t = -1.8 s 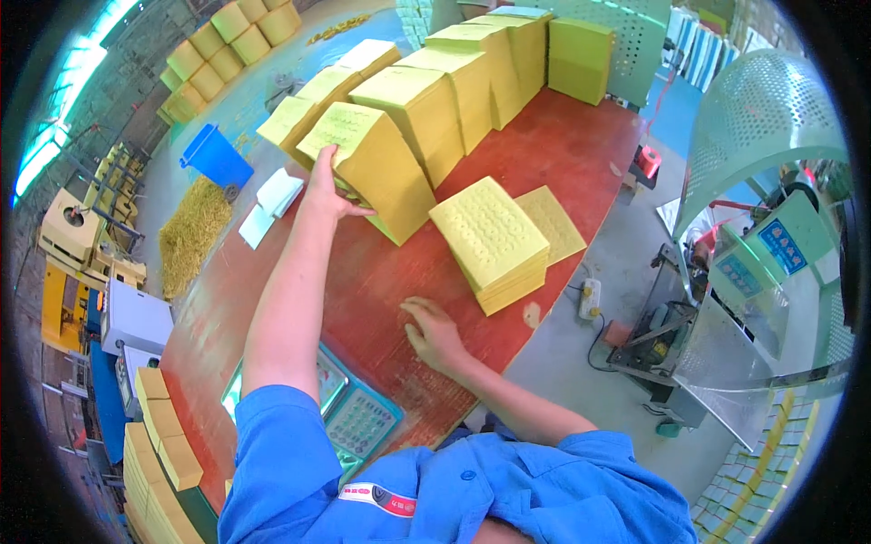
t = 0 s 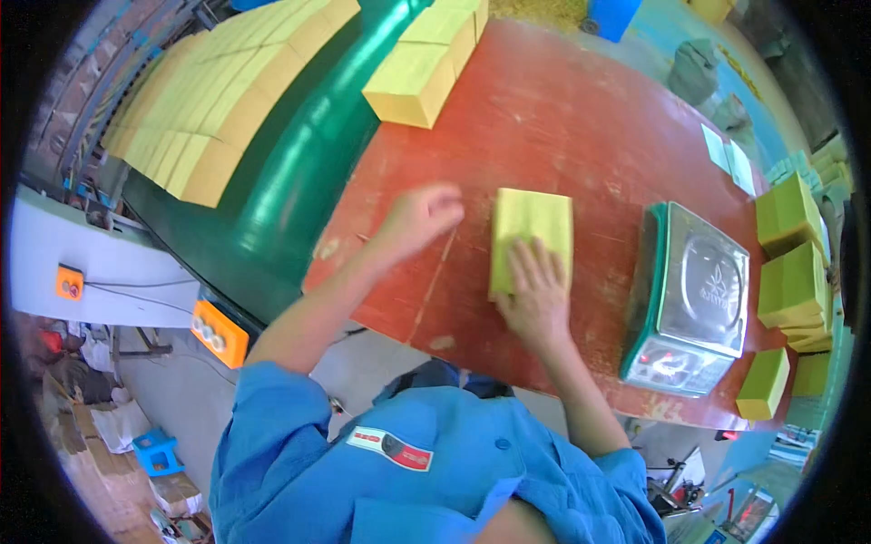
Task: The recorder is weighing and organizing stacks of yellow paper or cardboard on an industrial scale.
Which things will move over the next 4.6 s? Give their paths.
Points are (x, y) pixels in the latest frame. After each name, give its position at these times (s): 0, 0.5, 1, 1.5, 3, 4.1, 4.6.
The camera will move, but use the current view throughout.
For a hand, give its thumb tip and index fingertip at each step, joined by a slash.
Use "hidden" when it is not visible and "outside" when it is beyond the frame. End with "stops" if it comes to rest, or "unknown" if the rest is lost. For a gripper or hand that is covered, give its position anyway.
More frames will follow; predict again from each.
short stack of yellow paper: (531, 242) (579, 200) stops
block of yellow paper: (410, 86) (421, 94) (476, 350) (648, 342) (719, 287) stops
block of yellow paper: (442, 35) (442, 35) (442, 35) (442, 35) (444, 56) (452, 344) (506, 358)
left hand: (457, 208)/(451, 190) (429, 78)/(396, 69) (473, 353)/(452, 297) (610, 332)/(624, 307) (454, 64)/(426, 33) (408, 364)/(430, 338) (460, 412)/(458, 363)
right hand: (500, 291)/(514, 250) (554, 233)/(569, 198) (484, 399)/(471, 378) (642, 444)/(695, 394) (499, 330)/(500, 309) (493, 367)/(508, 334) (600, 386)/(601, 347)

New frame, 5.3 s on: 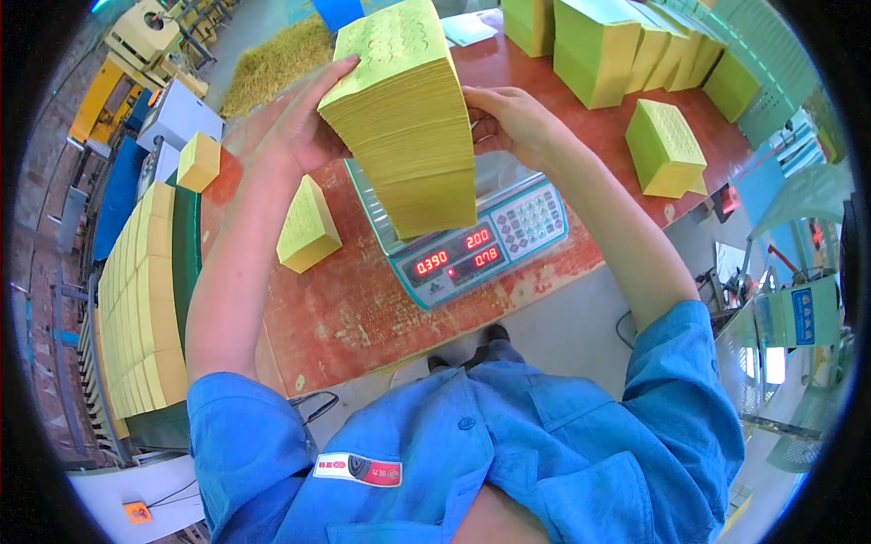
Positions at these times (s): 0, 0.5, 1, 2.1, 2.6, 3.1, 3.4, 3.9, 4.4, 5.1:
block of yellow paper: (425, 197) (425, 197) (432, 160) stops
block of yellow paper: (401, 95) (399, 102) (402, 84) (400, 76) stops
block of yellow paper: (199, 162) (199, 162) (199, 162) (199, 162) (199, 162) (199, 162) (198, 162) (228, 244) (302, 325) (308, 321)
left hand: (348, 54)/(372, 67) (330, 74)/(360, 81) (354, 102)/(382, 95) (239, 351)/(252, 346) (188, 269)/(196, 262) (176, 152)/(160, 150) (203, 158)/(188, 149) (239, 267)/(216, 234) (323, 347)/(268, 329) (313, 370)/(304, 353)
right hand: (462, 88)/(449, 111) (469, 109)/(463, 118) (451, 69)/(426, 75) (509, 306)/(496, 298) (357, 347)/(349, 336) (364, 348)/(355, 339) (362, 349)/(351, 339) (347, 347)/(343, 338) (400, 365)/(389, 357) (469, 368)/(460, 361)

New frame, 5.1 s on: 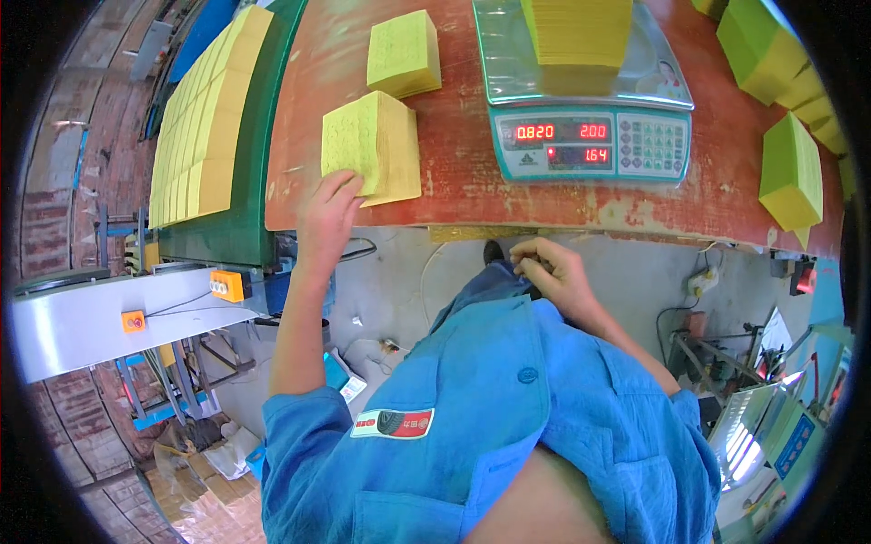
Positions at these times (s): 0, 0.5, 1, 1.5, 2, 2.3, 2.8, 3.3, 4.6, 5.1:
thin bundle of yellow sheets: hidden (340, 129) (342, 171) outside outside outside outside outside stops
left hand: (360, 203)/(357, 181) (336, 193)/(332, 175) (324, 159)/(319, 111) outside outside outside outside outside (351, 156)/(348, 140) (360, 213)/(355, 188)
right hand: (524, 266)/(517, 254) (379, 152)/(392, 147) (388, 165)/(380, 139) unknown

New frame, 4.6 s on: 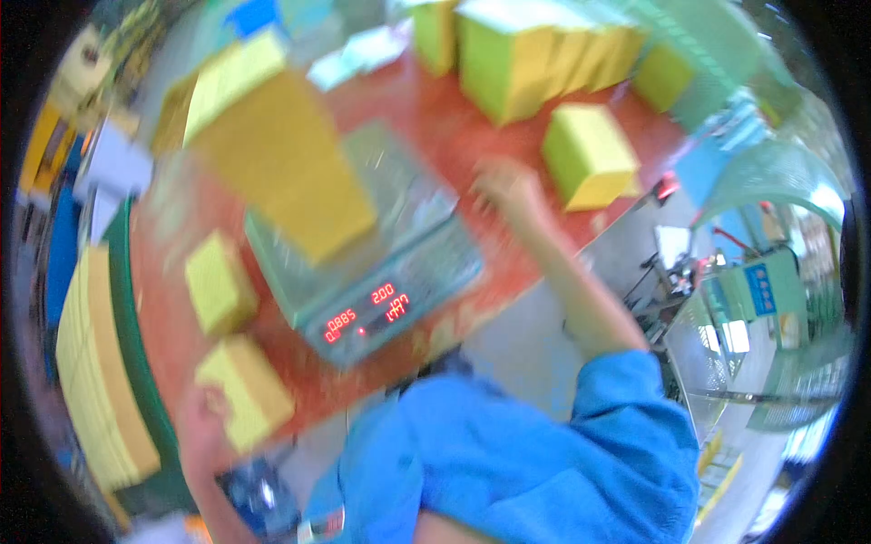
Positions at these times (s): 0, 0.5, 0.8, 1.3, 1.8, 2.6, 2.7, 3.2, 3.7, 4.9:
thin bundle of yellow sheets: hidden hidden hidden (228, 404) (241, 424) (226, 55) (229, 65) (245, 72) (246, 81) hidden
left hand: (226, 407)/(216, 395) (261, 445)/(245, 428) (256, 438)/(250, 432) (268, 447)/(260, 442) (230, 426)/(221, 420) (175, 64)/(185, 68) (177, 72)/(189, 76) (198, 84)/(202, 96) (197, 90)/(200, 111) (107, 203)/(131, 208)
right hand: (484, 180)/(478, 169) (439, 202)/(427, 183) (367, 291)/(346, 282) (264, 440)/(259, 413) (262, 405)/(229, 381) (256, 13)/(259, 18) (258, 27)/(260, 30) (272, 39)/(273, 42) (284, 47)/(284, 38) (357, 98)/(349, 104)

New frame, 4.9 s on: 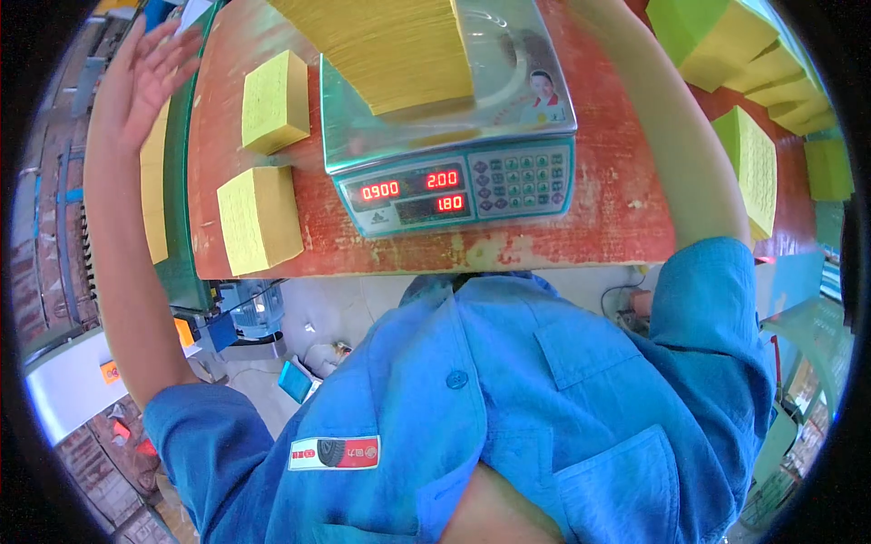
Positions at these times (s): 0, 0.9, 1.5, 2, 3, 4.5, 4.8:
block of yellow paper: (411, 75) (404, 111) (446, 174) (394, 176) (225, 126) (231, 120) (233, 116)
block of yellow paper: (374, 16) (337, 30) (349, 90) (277, 243) (206, 206) (207, 185) (209, 186)
left hand: (147, 24)/(181, 22) outside (246, 3)/outside (174, 306)/(126, 289) (186, 243)/(189, 230) (192, 222)/(174, 216) (168, 234)/(170, 224)
right hand: outside (488, 170)/(468, 169) (487, 198)/(458, 190) (359, 212)/(363, 168) (161, 167)/(181, 151) (211, 156)/(208, 128) (219, 148)/(215, 121)

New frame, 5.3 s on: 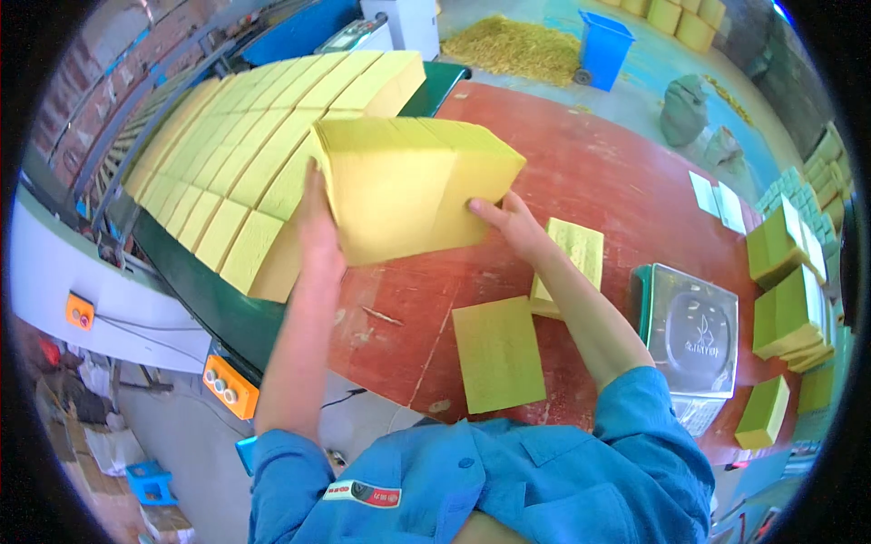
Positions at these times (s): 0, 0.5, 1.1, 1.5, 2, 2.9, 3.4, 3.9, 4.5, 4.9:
block of yellow paper: (474, 180) (643, 240) (774, 391) (773, 370) (741, 328) (732, 314) (747, 330) (765, 334) (762, 327) (762, 327)
block of yellow paper: (388, 188) (611, 155) (795, 349) (791, 340) (760, 296) (748, 270) (765, 293) (790, 314) stops
left hand: (317, 175)/(330, 167) (510, 61)/(505, 42) (754, 232)/(750, 228) (781, 285)/(769, 280) (753, 256)/(741, 259) (698, 216)/(693, 224) (743, 251)/(735, 247) (794, 287)/(780, 286) (785, 280)/(766, 292) (774, 325)/(762, 329)
right hand: (472, 202)/(470, 184) (654, 232)/(611, 210) (794, 402)/(779, 370) (783, 365)/(766, 350) (747, 317)/(731, 312) (756, 338)/(745, 326) (753, 345)/(743, 336) (742, 353)/(743, 343) (727, 373)/(737, 361) (738, 372)/(741, 362)

